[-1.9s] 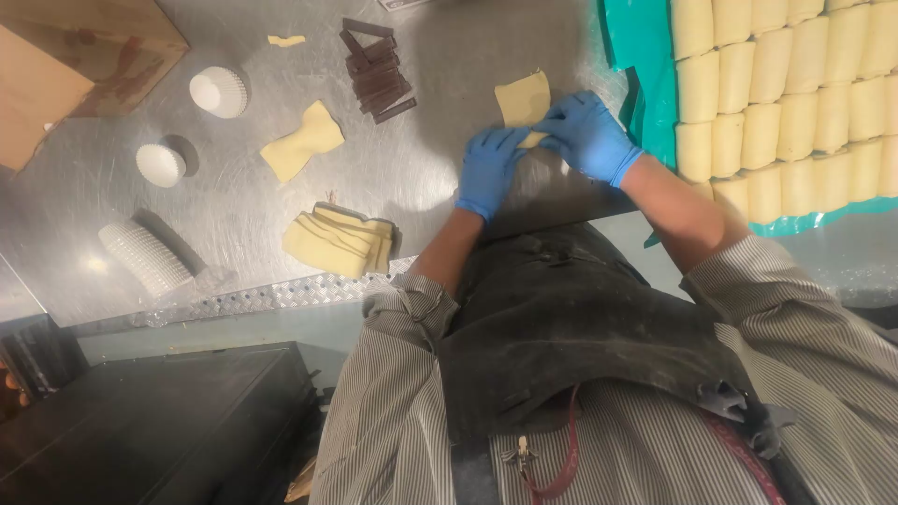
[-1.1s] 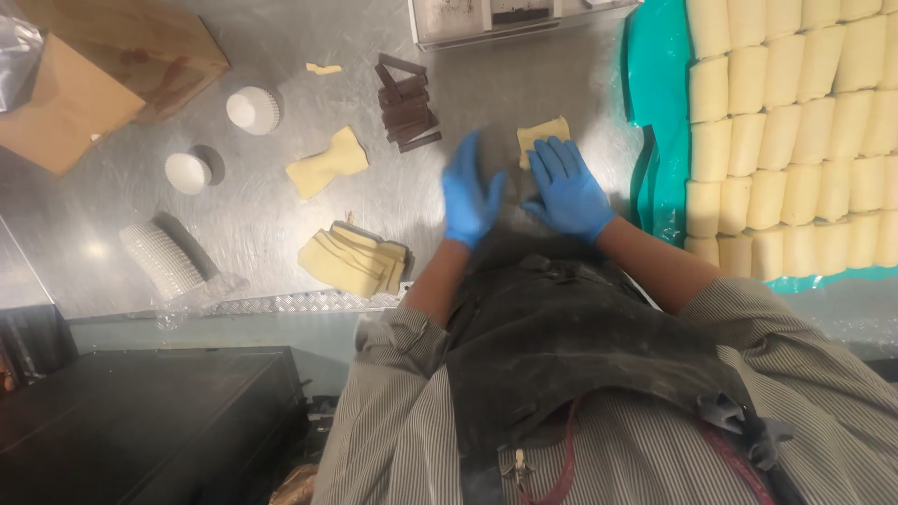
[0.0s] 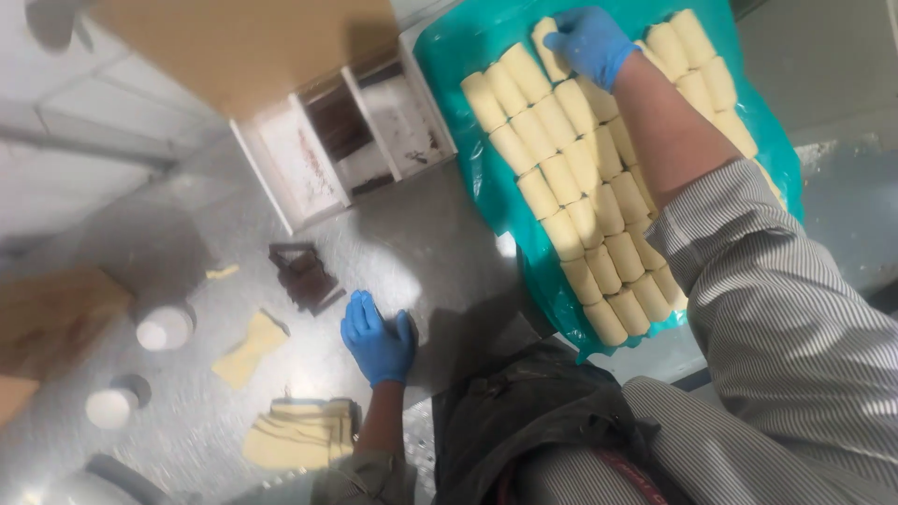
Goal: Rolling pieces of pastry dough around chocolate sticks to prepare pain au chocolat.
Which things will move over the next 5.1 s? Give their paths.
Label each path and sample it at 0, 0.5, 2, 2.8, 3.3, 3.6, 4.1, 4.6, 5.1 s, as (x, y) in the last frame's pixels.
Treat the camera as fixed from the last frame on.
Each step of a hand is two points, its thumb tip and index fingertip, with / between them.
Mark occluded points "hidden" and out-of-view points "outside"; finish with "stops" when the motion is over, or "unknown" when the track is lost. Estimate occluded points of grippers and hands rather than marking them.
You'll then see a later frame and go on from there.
pale rectangular pastry dough piece: (550, 49) (527, 98) hidden hidden hidden hidden hidden hidden hidden
pale rectangular pastry dough piece: (250, 349) (250, 349) (421, 267) (425, 277) (421, 295) stops
dark chocolate stick: (328, 300) (328, 300) (328, 300) (328, 300) (328, 300) (336, 304) (397, 314) (430, 313) (433, 314)
left hand: (401, 314)/(366, 294) (397, 314)/(362, 296) (416, 280)/(414, 278) (454, 319)/(444, 298) (411, 311)/(410, 291) (337, 304)/(335, 292) (407, 317)/(406, 311) (432, 314)/(432, 305) (440, 324)/(434, 322)
right hand: (553, 39)/(553, 44) (472, 151)/(461, 134) (409, 268)/(427, 268) (448, 314)/(450, 303) (460, 340)/(444, 313) (479, 320)/(472, 302) (461, 309)/(454, 296) (449, 299)/(449, 296) (452, 316)/(451, 307)

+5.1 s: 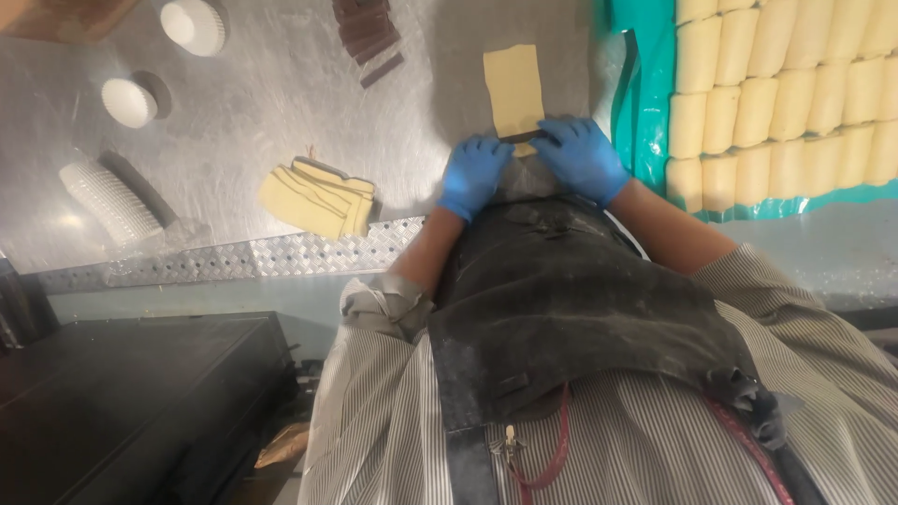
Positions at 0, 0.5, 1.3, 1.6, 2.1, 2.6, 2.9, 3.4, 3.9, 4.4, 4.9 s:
dark chocolate stick: (382, 70) (382, 70) (385, 67) (417, 82) (524, 119) (515, 124) (518, 123) hidden hidden hidden hidden
dark chocolate stick: (376, 49) (376, 49) (376, 49) (393, 56) (406, 64) stops
left hand: (509, 157)/(503, 153) (524, 168)/(528, 129) (396, 94)/(370, 57) (401, 94)/(419, 84) (506, 130)/(514, 115) (493, 132)/(499, 127) (509, 153)/(508, 119) (518, 146)/(527, 121) (513, 140)/(513, 118) (516, 129)/(519, 104) (507, 112)/(506, 93)
right hand: (534, 150)/(536, 140) (524, 122)/(534, 127) (580, 152)/(580, 126) (585, 157)/(584, 132) (543, 124)/(533, 110) (532, 122)/(524, 118) (523, 148)/(523, 120) (522, 119)/(527, 111) (525, 134)/(525, 116) (518, 130)/(518, 109) (510, 133)/(506, 98)

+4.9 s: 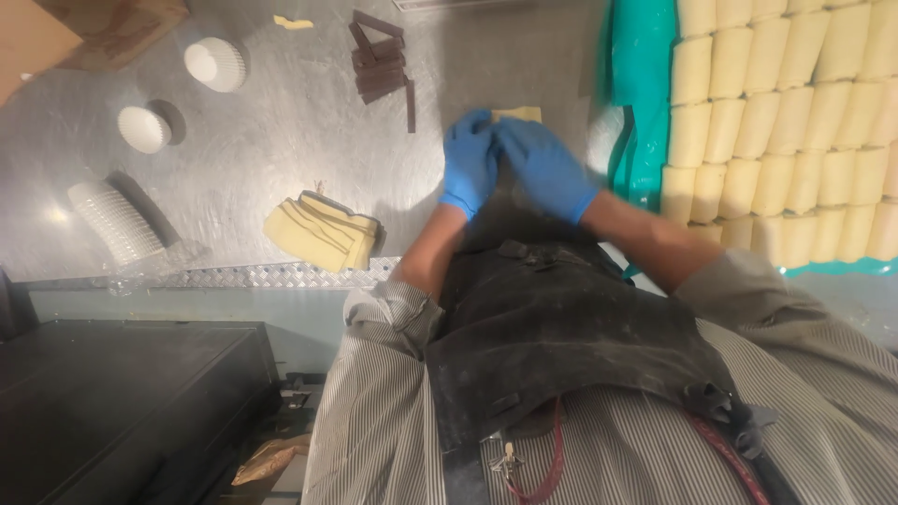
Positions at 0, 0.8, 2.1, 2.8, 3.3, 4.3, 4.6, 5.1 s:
pale rectangular pastry dough piece: (516, 116) (512, 94) outside outside hidden hidden hidden hidden
pale rectangular pastry dough piece: (303, 240) (303, 240) (303, 240) (303, 240) (303, 240) (332, 232) (379, 269) (508, 116)
dark chocolate stick: (361, 38) hidden hidden (360, 35) (456, 183) (571, 169) (597, 168) (543, 102)
left hand: (500, 140)/(500, 122) (463, 115)/(492, 105) (538, 150)/(523, 92) (371, 61)/(377, 47) (465, 209)/(452, 162) (349, 265)/(335, 248) (390, 265)/(381, 255) (485, 107)/(485, 114)
right hand: (503, 159)/(499, 128) (488, 109)/(505, 90) outside (553, 187)/(551, 166) (475, 175)/(479, 171) (586, 152)/(573, 166) (587, 179)/(587, 173) (516, 108)/(530, 111)

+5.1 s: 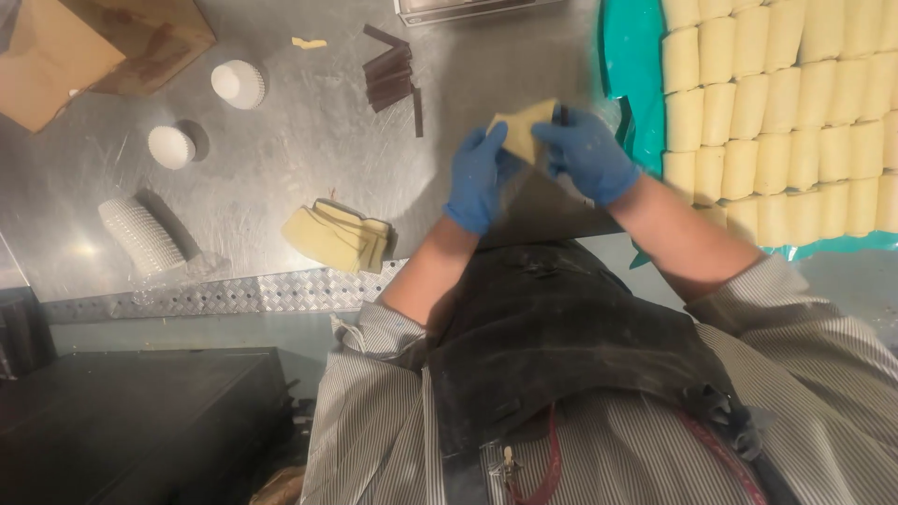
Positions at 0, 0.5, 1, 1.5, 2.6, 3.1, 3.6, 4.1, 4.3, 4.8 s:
dark chocolate stick: (418, 112) (418, 112) (418, 112) (418, 112) (418, 112) (464, 132) (543, 163) (546, 165) hidden hidden
dark chocolate stick: (558, 116) (586, 137) (519, 163) (523, 161) hidden hidden hidden hidden hidden hidden
left hand: (501, 125)/(501, 131) (514, 189)/(516, 195) (506, 174)/(506, 160) (518, 190)/(512, 174) (515, 185)/(520, 153) (452, 144)/(449, 143) (526, 162)/(523, 164) (522, 192)/(523, 166) (526, 186)/(528, 168) (524, 174)/(529, 147)
right hand: (531, 124)/(544, 127) (583, 147)/(581, 142) (538, 165)/(532, 161) (535, 187)/(539, 164) (534, 206)/(538, 169) (571, 185)/(579, 156) (539, 165)/(538, 160) (539, 182)/(537, 165) (541, 180)/(537, 167) (540, 167)/(542, 154)

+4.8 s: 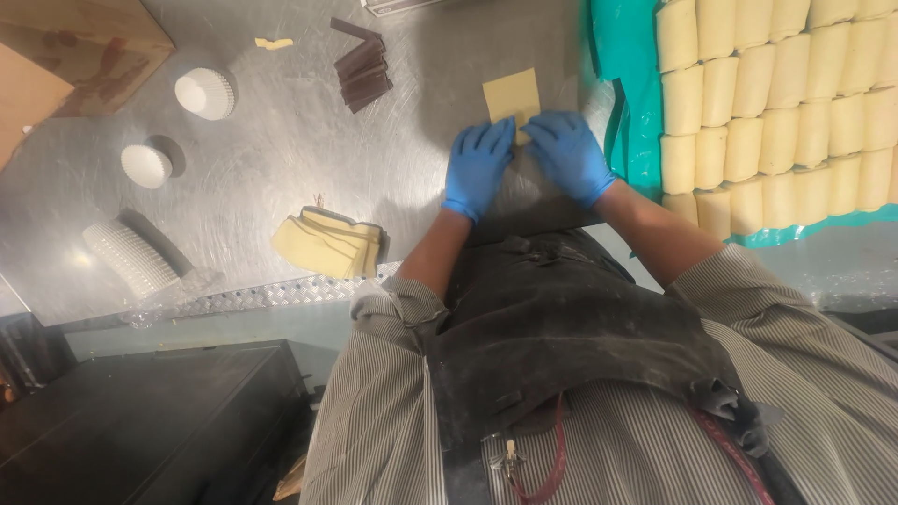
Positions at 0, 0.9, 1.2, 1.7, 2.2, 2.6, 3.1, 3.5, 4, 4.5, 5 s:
pale rectangular pastry dough piece: (512, 102) (508, 87) (519, 80) (525, 100) (514, 79) outside hidden hidden hidden hidden hidden
pale rectangular pastry dough piece: hidden hidden hidden hidden hidden hidden hidden hidden hidden (382, 219) (409, 223)
pale rectangular pastry dough piece: hidden hidden hidden hidden hidden hidden hidden hidden (391, 218) (393, 211) (426, 212)
left hand: (512, 152)/(514, 123) (508, 145)/(524, 113) (517, 120)/(528, 92) (518, 119)/(517, 100) (504, 118)/(477, 83) (495, 142)/(472, 106) (494, 133)/(476, 88) (491, 137)/(476, 108) (358, 213)/(347, 190) (386, 209)/(382, 199) (414, 238)/(402, 204)
right hand: (525, 145)/(527, 131) (525, 107)/(526, 104) (534, 116)/(524, 103) (528, 120)/(523, 105) (503, 105)/(511, 75) outside outside (465, 120)/(462, 113) (474, 200)/(472, 196) (417, 231)/(412, 236) (423, 215)/(421, 194)

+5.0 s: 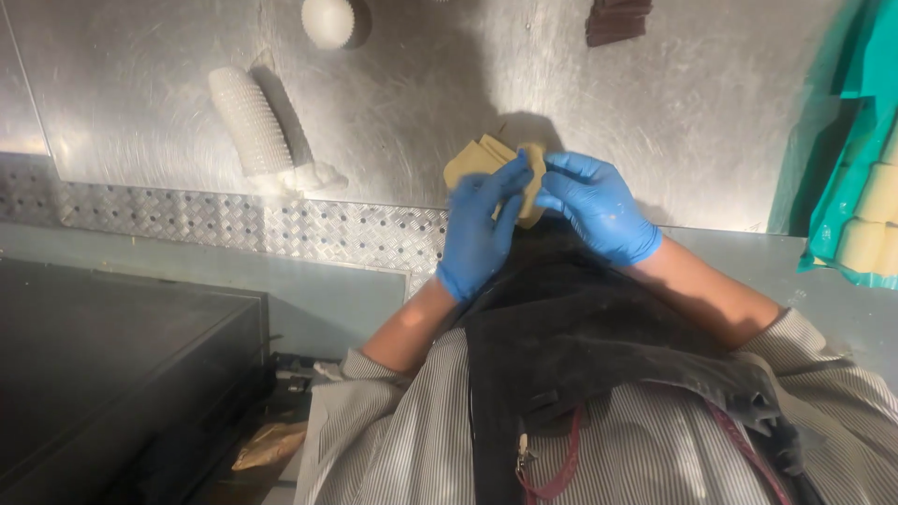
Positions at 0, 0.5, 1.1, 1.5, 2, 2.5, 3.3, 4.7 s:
pale rectangular pastry dough piece: (533, 180) (532, 163) (583, 191) (697, 146) (651, 102) (651, 102) (651, 102) (644, 99)
pale rectangular pastry dough piece: (526, 182) (524, 168) (449, 144) (369, 141) (350, 130) stops
dark chocolate stick: hidden hidden hidden (543, 7) outside (624, 121) (623, 138) hidden
left hand: (521, 200)/(524, 162) (532, 194)/(519, 152) (396, 129)/(396, 114) (450, 146)/(420, 113) (494, 13)/(498, 9) (593, 126)/(602, 120) (593, 140)/(601, 123) (582, 153)/(600, 132)
right hand: (538, 179)/(537, 160) (542, 181)/(543, 152) (628, 199)/(623, 183) (699, 130)/(707, 135) (647, 176)/(632, 168) (637, 144)/(653, 113) (630, 152)/(642, 138) (629, 134)/(634, 143)

